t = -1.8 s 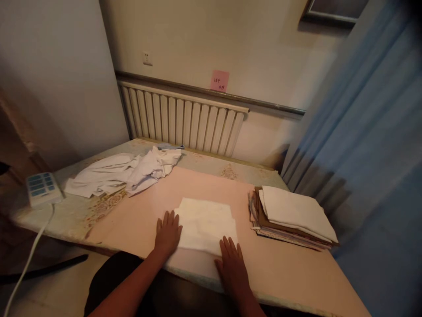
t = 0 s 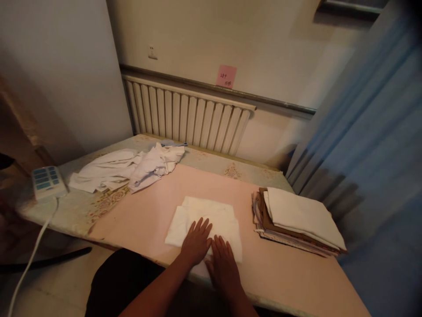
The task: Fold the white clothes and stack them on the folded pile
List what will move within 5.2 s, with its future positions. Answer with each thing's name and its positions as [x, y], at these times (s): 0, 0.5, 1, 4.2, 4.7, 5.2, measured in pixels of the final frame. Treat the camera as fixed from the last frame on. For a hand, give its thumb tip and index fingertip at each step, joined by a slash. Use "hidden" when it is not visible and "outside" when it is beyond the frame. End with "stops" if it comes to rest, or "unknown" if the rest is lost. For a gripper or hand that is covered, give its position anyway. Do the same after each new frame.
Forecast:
folded cream-white garment: [206, 225] [206, 225] [206, 225] [324, 196] [313, 202] [305, 206]
left hand: [209, 238]/[213, 225] [209, 239]/[212, 225] [201, 234]/[202, 220] [292, 184]/[287, 176] [287, 191]/[281, 185] [275, 193]/[270, 187]

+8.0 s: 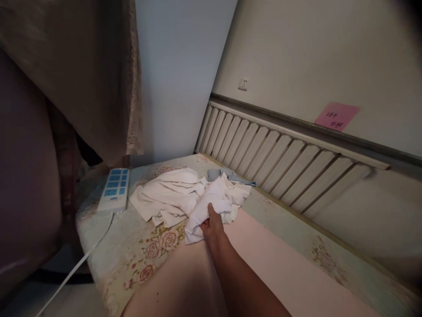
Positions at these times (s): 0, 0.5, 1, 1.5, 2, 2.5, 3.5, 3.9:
white shirt with blue collar label: [207, 211] [216, 205] [276, 250] [334, 285] [292, 247] [288, 266] [286, 278] [284, 276]
right hand: [209, 203]/[209, 206] [224, 187]/[226, 185] [296, 215]/[291, 209] [364, 257]/[358, 252] [297, 269]/[290, 260] [291, 296]/[280, 272] [314, 260]/[308, 255] [312, 258]/[306, 252]

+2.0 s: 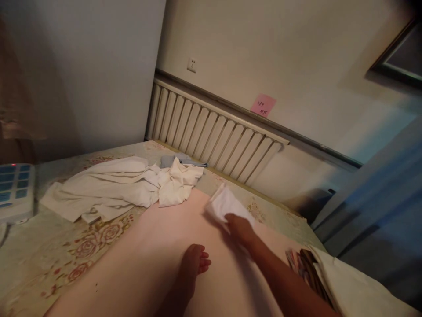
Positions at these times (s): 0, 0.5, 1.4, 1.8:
white shirt with blue collar label: [228, 210] [225, 224] [228, 235] [227, 234]
right hand: [230, 224]/[226, 220] [227, 245]/[221, 231] [246, 216]/[244, 214] [246, 215]/[242, 212]

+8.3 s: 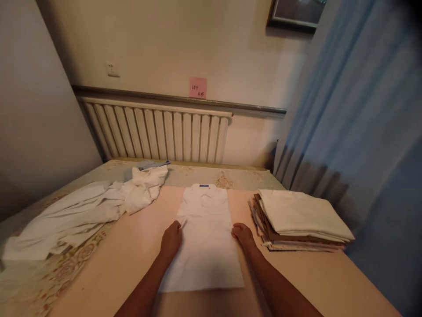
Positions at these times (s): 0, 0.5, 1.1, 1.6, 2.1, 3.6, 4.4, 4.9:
white shirt with blue collar label: [204, 238] [205, 236] [205, 236] [205, 235] [201, 236] [201, 238] [203, 289] [204, 289]
left hand: [178, 229]/[181, 230] [186, 247]/[193, 237] [192, 231]/[198, 227] [195, 248]/[198, 249] [191, 248]/[194, 252] [181, 236]/[184, 230] outside outside
right hand: [233, 229]/[233, 226] [234, 231]/[232, 230] [236, 231]/[232, 227] [235, 234]/[231, 221] [235, 232]/[232, 223] [224, 224]/[225, 225] outside outside

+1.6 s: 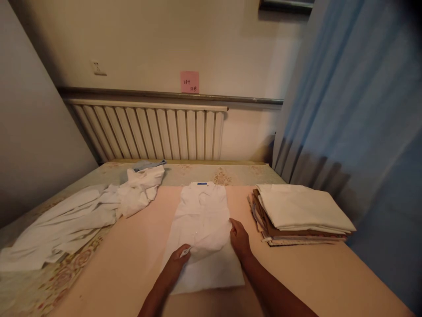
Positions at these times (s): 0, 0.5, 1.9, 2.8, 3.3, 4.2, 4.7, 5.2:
white shirt with blue collar label: [204, 235] [200, 236] [200, 238] [202, 292] [203, 291] [204, 274] [203, 276] [204, 268]
left hand: [192, 250]/[196, 250] [189, 250]/[192, 253] [179, 237]/[181, 231] outside outside outside outside [215, 299]/[220, 316]
right hand: [234, 231]/[229, 219] [234, 230]/[231, 220] [222, 223]/[223, 223] outside outside [250, 289]/[246, 285] [251, 294]/[242, 282] [237, 282]/[226, 270]

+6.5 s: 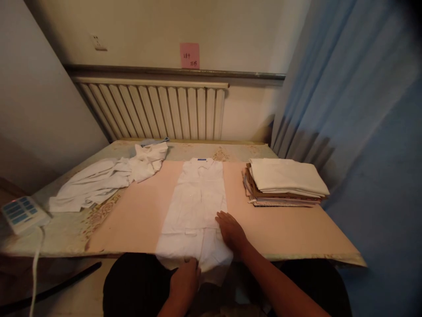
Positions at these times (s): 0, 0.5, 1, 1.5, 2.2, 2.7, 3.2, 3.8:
left hand: [197, 268]/[196, 270] [208, 228]/[209, 227] [197, 211]/[199, 214] [194, 210]/[196, 213] [206, 222]/[208, 219] [196, 208]/[198, 210] [192, 203]/[194, 201] [190, 203]/[191, 201]

